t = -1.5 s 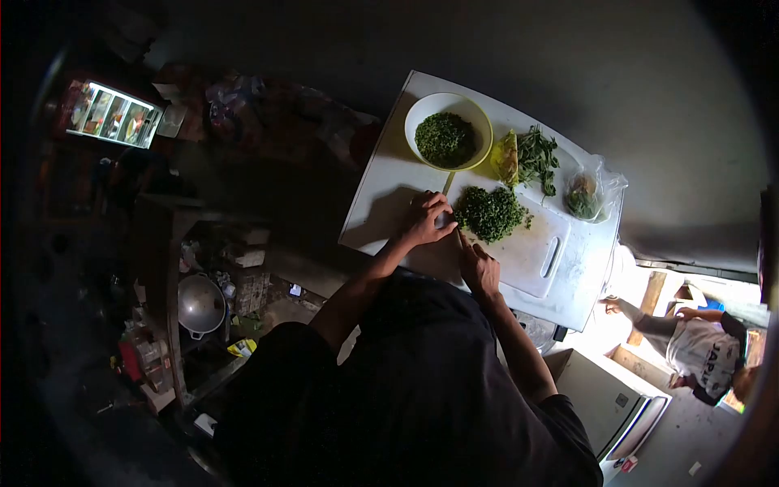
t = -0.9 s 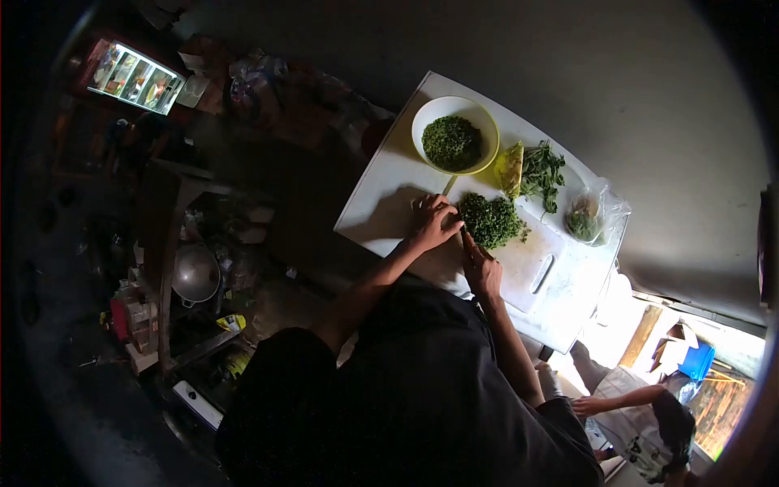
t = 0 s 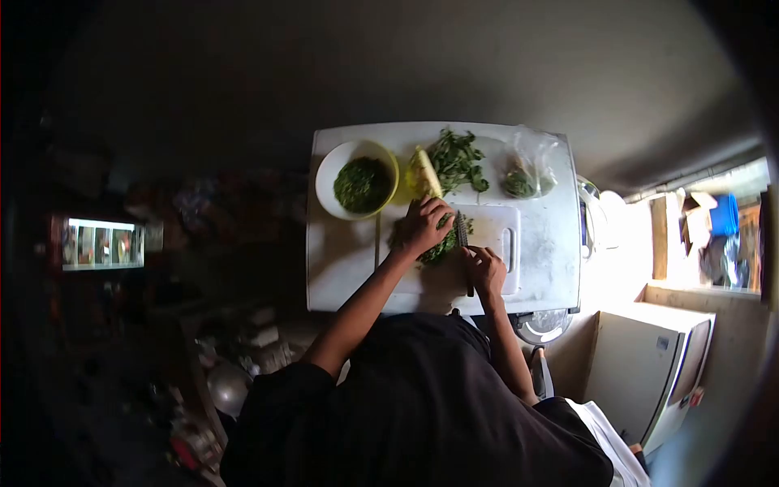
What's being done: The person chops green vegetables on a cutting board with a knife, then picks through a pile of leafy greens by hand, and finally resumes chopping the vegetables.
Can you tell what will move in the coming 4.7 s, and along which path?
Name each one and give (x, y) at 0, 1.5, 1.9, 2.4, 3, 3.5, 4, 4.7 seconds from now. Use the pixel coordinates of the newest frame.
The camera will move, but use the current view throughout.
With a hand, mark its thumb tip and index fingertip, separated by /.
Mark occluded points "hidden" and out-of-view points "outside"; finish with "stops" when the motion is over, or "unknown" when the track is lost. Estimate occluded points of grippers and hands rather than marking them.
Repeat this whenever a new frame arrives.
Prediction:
small bunch of leafy green sprigs: (403, 228) (465, 177) (463, 185) (452, 206) (447, 205) (439, 206) (433, 202) (435, 199)
left hand: (453, 215)/(450, 211) (470, 165)/(462, 162) (466, 172)/(459, 169) (455, 188)/(456, 178) (446, 204)/(444, 203) (436, 201)/(435, 202) (431, 188)/(431, 188) (425, 192)/(422, 190)
right hand: (469, 247)/(474, 241) (485, 179)/(487, 174) (465, 186)/(473, 181) (459, 207)/(473, 194) (451, 198)/(457, 192) (458, 175)/(459, 173) (461, 172)/(459, 169) (462, 158)/(462, 149)

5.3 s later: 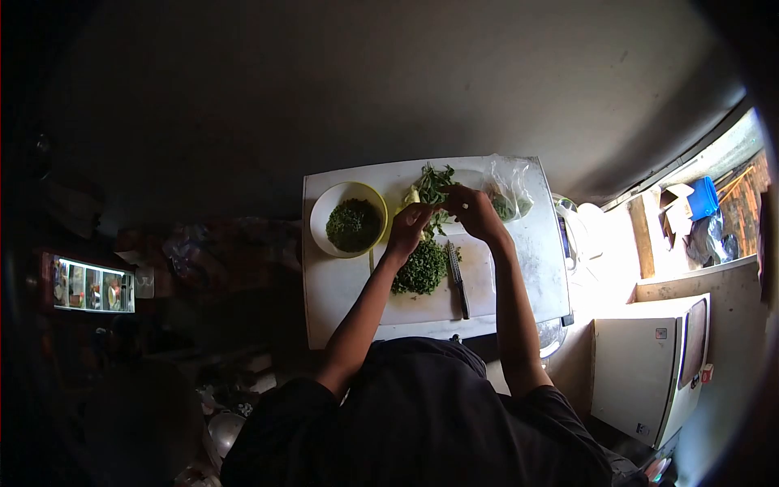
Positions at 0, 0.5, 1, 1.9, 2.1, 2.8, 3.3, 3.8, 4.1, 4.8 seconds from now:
black-handled kitchen knife: (458, 279) (458, 279) (458, 279) (459, 277) (458, 277) (407, 310) stops
small bunch of leafy green sprigs: (436, 220) (438, 226) (429, 235) (399, 291) (397, 295) (380, 299) (381, 301) stops
left hand: (431, 205)/(435, 204) (439, 214)/(442, 213) (429, 226)/(432, 222) (409, 274)/(409, 274) (406, 278)/(406, 277) (383, 296)/(380, 294) stops
right hand: (448, 200)/(442, 186) (447, 201)/(443, 200) (441, 215)/(436, 212) (456, 282)/(465, 274) (457, 283)/(465, 276) (419, 322)/(414, 308) (421, 330)/(406, 311) stops

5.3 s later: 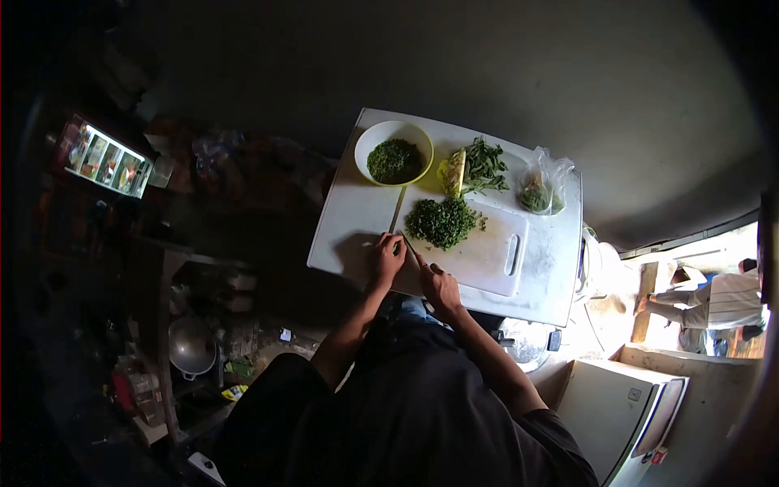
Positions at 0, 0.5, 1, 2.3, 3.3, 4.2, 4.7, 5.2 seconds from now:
right hand: (428, 274)/(420, 250) (432, 268)/(425, 248) (423, 276)/(419, 255) (415, 273)/(417, 249) (414, 281)/(418, 256) (418, 275)/(421, 252) (412, 283)/(415, 257) (413, 284)/(417, 258)

